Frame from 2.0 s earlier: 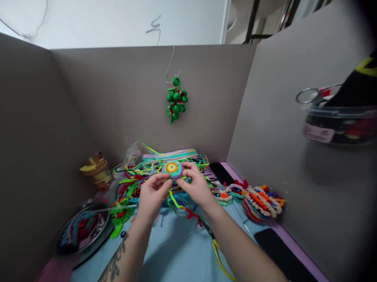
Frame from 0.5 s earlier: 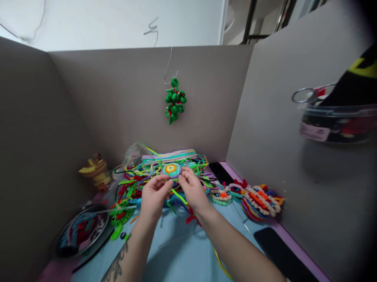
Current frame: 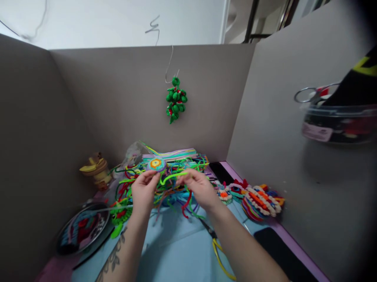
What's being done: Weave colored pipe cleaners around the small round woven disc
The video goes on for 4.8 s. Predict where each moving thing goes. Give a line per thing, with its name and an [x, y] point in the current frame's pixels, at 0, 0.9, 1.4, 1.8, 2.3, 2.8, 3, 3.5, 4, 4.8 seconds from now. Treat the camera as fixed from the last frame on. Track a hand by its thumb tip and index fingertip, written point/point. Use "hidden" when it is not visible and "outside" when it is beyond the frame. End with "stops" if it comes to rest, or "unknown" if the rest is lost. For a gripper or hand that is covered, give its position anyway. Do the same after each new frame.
small round multicolored woven disc: [157, 165] [170, 169] [175, 174] [178, 167] [172, 170] [170, 170] [168, 170] [162, 168] [132, 162] [151, 164]
joined lime green and red pipe cleaner: [182, 175] [186, 179] [187, 187] [182, 190] [178, 191] [178, 188] [178, 187] [185, 174] [177, 169] [170, 139]
left hand: [160, 174]/[155, 172] [173, 180]/[168, 178] [172, 186]/[167, 183] [168, 179]/[166, 176] [175, 183]/[175, 178] [173, 184]/[172, 174] [171, 183]/[172, 178] [162, 178]/[161, 174] [132, 171]/[127, 166] [151, 172]/[147, 168]
right hand: [184, 174]/[182, 185] [180, 176]/[178, 178] [184, 177]/[184, 179] [185, 172]/[186, 177] [179, 179]/[181, 185] [179, 177]/[181, 185] [177, 178]/[177, 184] [185, 173]/[182, 173] [202, 169]/[196, 170] [189, 169]/[189, 167]

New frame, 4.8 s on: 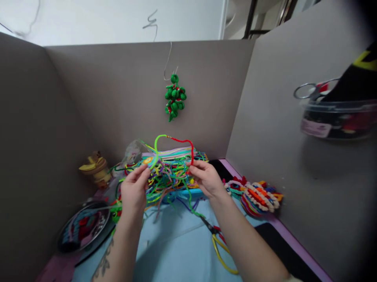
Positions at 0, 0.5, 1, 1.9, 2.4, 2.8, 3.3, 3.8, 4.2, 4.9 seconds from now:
small round multicolored woven disc: [150, 162] [168, 166] [169, 167] [166, 166] [169, 167] [170, 167] [171, 167] [160, 164] [160, 163] [171, 167]
joined lime green and red pipe cleaner: [170, 137] [187, 151] [190, 147] [186, 148] [185, 153] [187, 156] [189, 159] [159, 193] [164, 208] [196, 209]
left hand: [151, 170]/[147, 166] [169, 177]/[167, 173] [172, 178]/[170, 174] [169, 178]/[167, 170] [171, 178]/[170, 170] [171, 177]/[170, 169] [175, 183]/[173, 171] [165, 174]/[159, 166] [164, 174]/[159, 166] [174, 179]/[169, 171]
right hand: [188, 167]/[188, 165] [185, 169]/[189, 169] [178, 177]/[180, 176] [178, 179]/[171, 178] [180, 179]/[173, 180] [179, 179]/[176, 183] [175, 193]/[167, 195] outside [170, 201]/[165, 207] [181, 172]/[181, 175]

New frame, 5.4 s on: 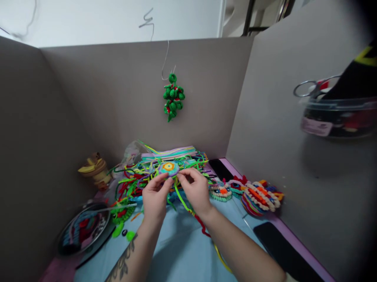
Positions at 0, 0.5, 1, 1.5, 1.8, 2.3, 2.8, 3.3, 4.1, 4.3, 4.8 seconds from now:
joined lime green and red pipe cleaner: [193, 213] [192, 213] [192, 213] [193, 223] [196, 215] [198, 186] [191, 178] [191, 191] [186, 192] [184, 192] [191, 199]
left hand: [172, 179]/[167, 174] [172, 179]/[167, 175] [172, 180]/[168, 176] [171, 180]/[169, 175] [170, 178]/[169, 172] [170, 178]/[167, 173] [167, 178]/[166, 171] [172, 180]/[161, 162] [173, 181]/[173, 176] [171, 180]/[171, 175] [172, 177]/[171, 180]
right hand: [179, 174]/[178, 175] [180, 173]/[178, 174] [180, 174]/[177, 175] [176, 175]/[176, 179] [176, 174]/[176, 177] [187, 170]/[187, 178] [185, 170]/[184, 165] [178, 175]/[178, 177] [179, 172]/[178, 175] [182, 169]/[181, 172] [182, 171]/[181, 173]

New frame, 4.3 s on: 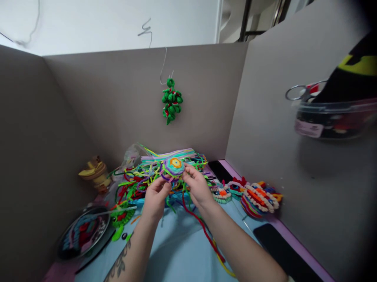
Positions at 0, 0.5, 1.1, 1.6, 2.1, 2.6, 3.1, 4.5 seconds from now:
small round multicolored woven disc: [174, 167] [174, 167] [172, 168] [172, 168] [177, 166] [167, 170] [171, 174] [172, 182]
joined lime green and red pipe cleaner: [183, 194] [190, 201] [197, 214] [183, 198] [189, 198] [196, 206] [197, 198] [193, 201]
left hand: [171, 183]/[171, 178] [172, 180]/[171, 183] [171, 179]/[171, 183] [168, 180]/[166, 184] [164, 179]/[158, 173] [164, 178]/[161, 171] [166, 181]/[164, 173] [165, 192]/[174, 187]
right hand: [181, 171]/[180, 175] [182, 173]/[181, 175] [182, 175]/[181, 177] [180, 175]/[179, 179] [183, 173]/[182, 175] [176, 179]/[176, 180] [182, 175]/[181, 177] [176, 182]/[180, 186]

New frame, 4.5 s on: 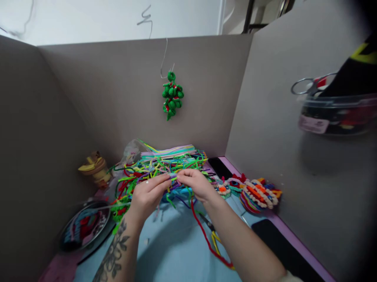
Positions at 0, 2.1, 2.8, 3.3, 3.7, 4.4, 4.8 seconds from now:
small round multicolored woven disc: [171, 177] hidden [105, 182] [107, 180] [141, 177] [120, 178] [103, 179]
joined lime green and red pipe cleaner: [193, 196] [162, 170] [161, 173] [158, 170] [171, 181] [145, 165] [146, 157]
right hand: [176, 177]/[180, 182] [187, 173]/[187, 175] [212, 165]/[207, 167] [213, 162]/[208, 164] [192, 189]/[188, 183] [172, 204]/[170, 197] [154, 214]/[156, 218]

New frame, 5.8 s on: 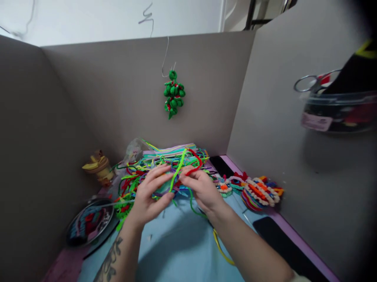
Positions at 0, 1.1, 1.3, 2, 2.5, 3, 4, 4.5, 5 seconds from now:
small round multicolored woven disc: [167, 183] [154, 174] [153, 174] [155, 174] [172, 181] [168, 178] [172, 179] [155, 173] [146, 175]
joined lime green and red pipe cleaner: [187, 150] [162, 144] [159, 144] [169, 152] [189, 164] [184, 159] [180, 175] [163, 179] [157, 188]
left hand: [172, 193]/[175, 175] [155, 175]/[145, 164] [154, 176]/[142, 166] [153, 177]/[149, 166] [174, 185]/[172, 168] [170, 181]/[166, 165] [175, 186]/[170, 168] [159, 178]/[145, 166] [148, 178]/[138, 168]
right hand: [179, 177]/[183, 179] [163, 195]/[169, 175] [160, 197]/[166, 200] [173, 174]/[173, 180] [178, 173]/[178, 175] [179, 175]/[176, 167] [179, 176]/[179, 182] [161, 203]/[168, 193] [170, 198]/[160, 199]

